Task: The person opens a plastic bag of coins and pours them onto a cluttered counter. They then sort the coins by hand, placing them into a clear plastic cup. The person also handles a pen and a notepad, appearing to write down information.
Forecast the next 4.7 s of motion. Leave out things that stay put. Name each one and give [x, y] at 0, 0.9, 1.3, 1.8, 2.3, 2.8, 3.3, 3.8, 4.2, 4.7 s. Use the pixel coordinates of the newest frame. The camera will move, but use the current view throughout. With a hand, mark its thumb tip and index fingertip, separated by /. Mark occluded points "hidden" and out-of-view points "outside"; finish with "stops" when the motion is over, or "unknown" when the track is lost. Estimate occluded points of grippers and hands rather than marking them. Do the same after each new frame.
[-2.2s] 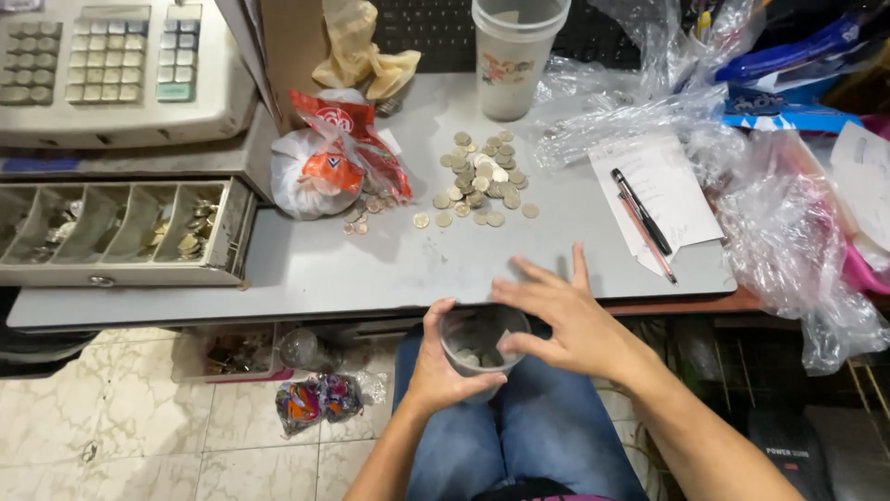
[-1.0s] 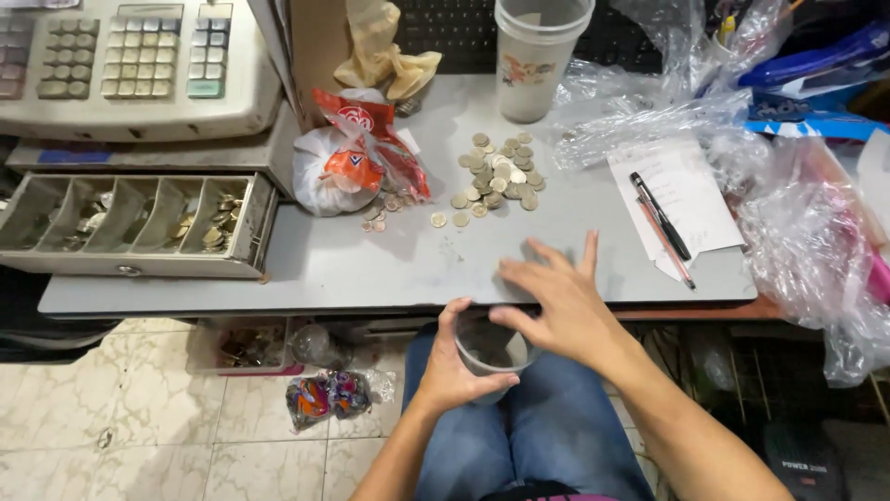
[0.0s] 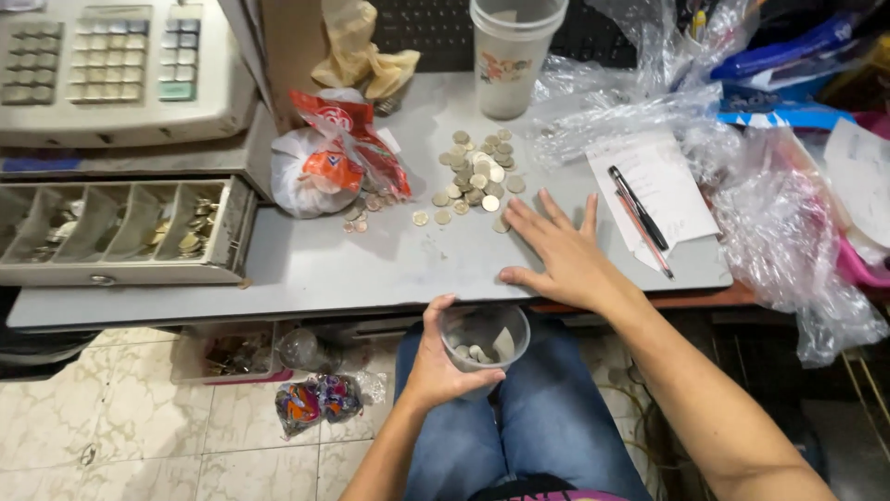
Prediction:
right hand: [495, 277]/[505, 215] [507, 315]/[486, 264] [496, 325]/[478, 273] [502, 260]/[497, 201] [501, 239]/[507, 179] [484, 257]/[493, 199] [491, 263]/[495, 209] [493, 248]/[497, 180] [533, 295]/[511, 253] [516, 346]/[492, 286]

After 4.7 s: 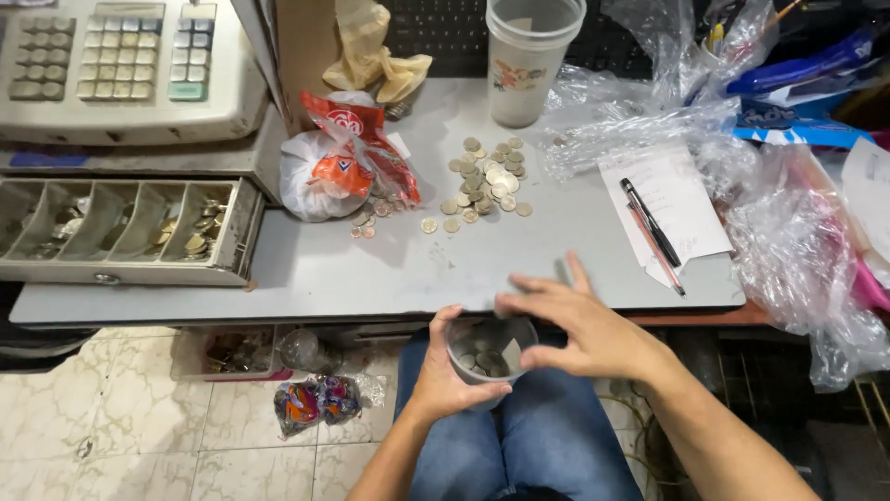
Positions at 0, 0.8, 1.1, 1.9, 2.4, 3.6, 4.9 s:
right hand: [519, 363]/[495, 300] [507, 327]/[496, 259] [499, 272]/[502, 203] [512, 318]/[486, 253] [516, 336]/[486, 275] [494, 167]/[514, 127] [532, 359]/[504, 294]

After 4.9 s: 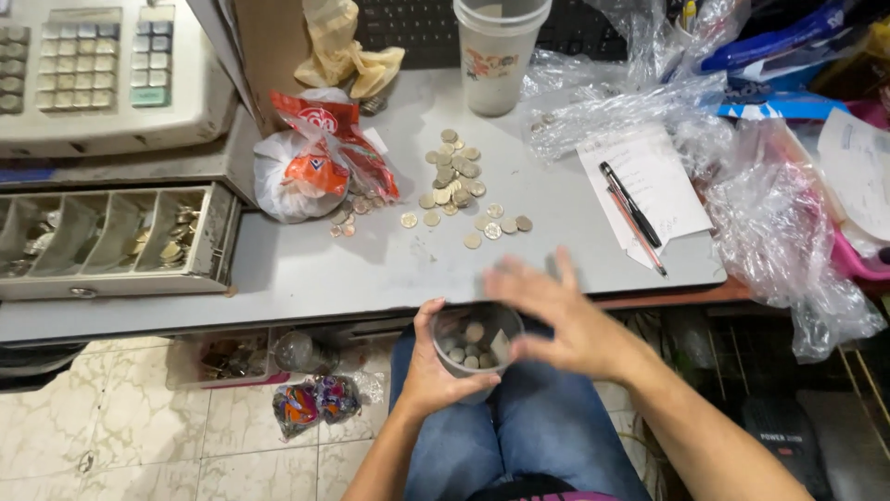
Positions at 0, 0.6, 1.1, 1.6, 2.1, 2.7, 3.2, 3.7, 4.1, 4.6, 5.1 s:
left hand: [495, 379]/[444, 302] [495, 380]/[443, 303] [494, 382]/[443, 304] [494, 379]/[437, 295] [495, 377]/[436, 296] [496, 379]/[438, 298] [496, 379]/[438, 299] [496, 381]/[437, 296] [496, 377]/[437, 295] [495, 377]/[443, 301] [489, 370]/[425, 289]
right hand: [511, 350]/[482, 287] [504, 285]/[503, 222] [526, 273]/[532, 227] [511, 292]/[520, 231] [479, 344]/[473, 272] [474, 358]/[464, 297] [476, 288]/[479, 222] [449, 257]/[442, 195] [512, 297]/[516, 245] [493, 349]/[482, 284] [482, 322]/[467, 260]

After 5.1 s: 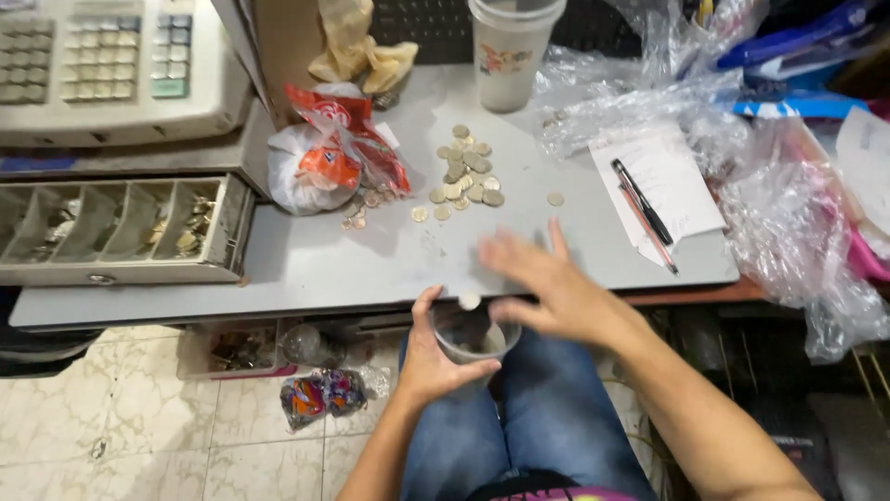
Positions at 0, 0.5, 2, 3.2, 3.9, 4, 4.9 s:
right hand: [490, 317]/[477, 255] [518, 256]/[521, 239] [474, 313]/[460, 246] [479, 266]/[481, 201] [491, 332]/[470, 299] [473, 280]/[465, 232] [486, 237]/[470, 184]

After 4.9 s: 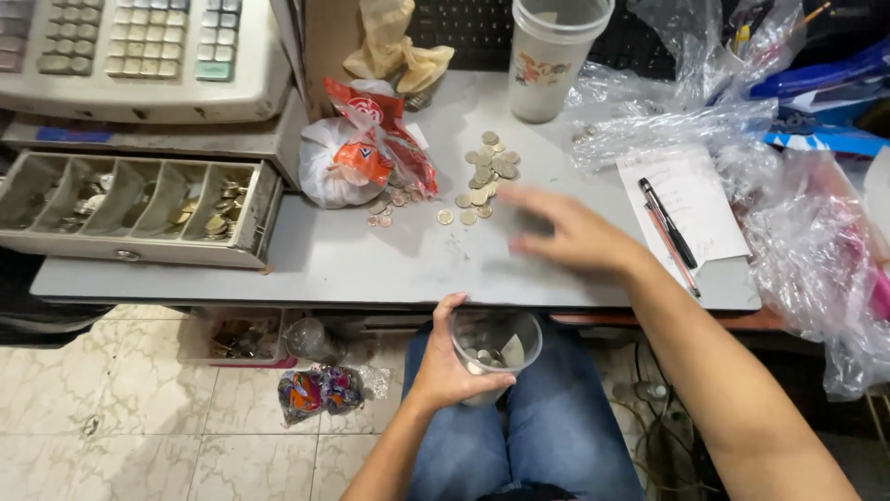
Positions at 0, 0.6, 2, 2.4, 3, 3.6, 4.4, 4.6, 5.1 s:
right hand: [511, 246]/[498, 192] [526, 258]/[528, 182] [516, 324]/[505, 261] [519, 332]/[506, 279] [512, 260]/[520, 200] [511, 304]/[511, 255] [505, 310]/[532, 214] [503, 311]/[534, 209] [492, 225]/[508, 150]

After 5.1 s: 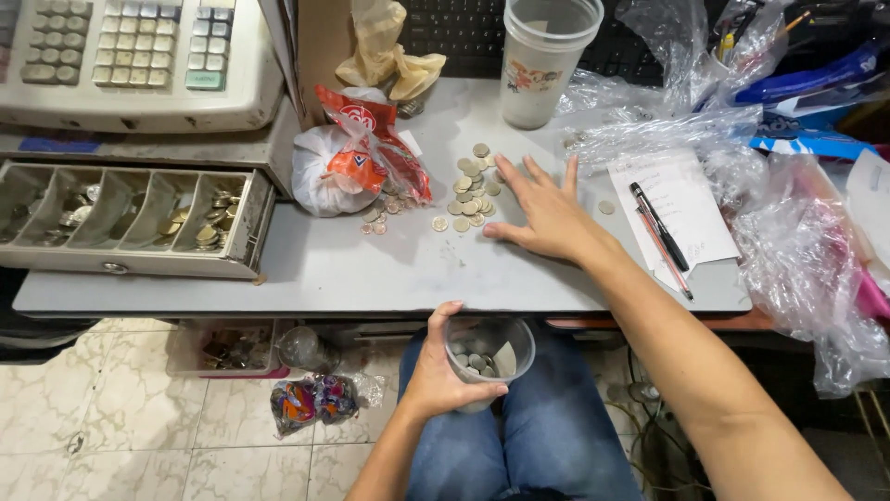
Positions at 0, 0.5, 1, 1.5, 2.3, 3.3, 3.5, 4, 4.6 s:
small clear plastic cup: [488, 351] [489, 351] [490, 350] [489, 350] [489, 349] [487, 349] [487, 353] [476, 346] [464, 342]
pile of silver coins: [473, 191] [473, 191] [473, 191] [464, 206] stops
left hand: [503, 390]/[460, 305] [505, 391]/[461, 306] [505, 389]/[461, 304] [503, 390]/[460, 305] [506, 389]/[461, 306] [505, 389]/[459, 306] [505, 392]/[459, 305] [496, 381]/[445, 301] [486, 377]/[427, 290]
right hand: [483, 231]/[497, 156] [483, 252]/[491, 172] [480, 221]/[475, 153] [520, 290]/[504, 213] [523, 318]/[527, 258] [514, 338]/[493, 283] [501, 320]/[504, 249] [493, 354]/[476, 296] [468, 283]/[470, 215]

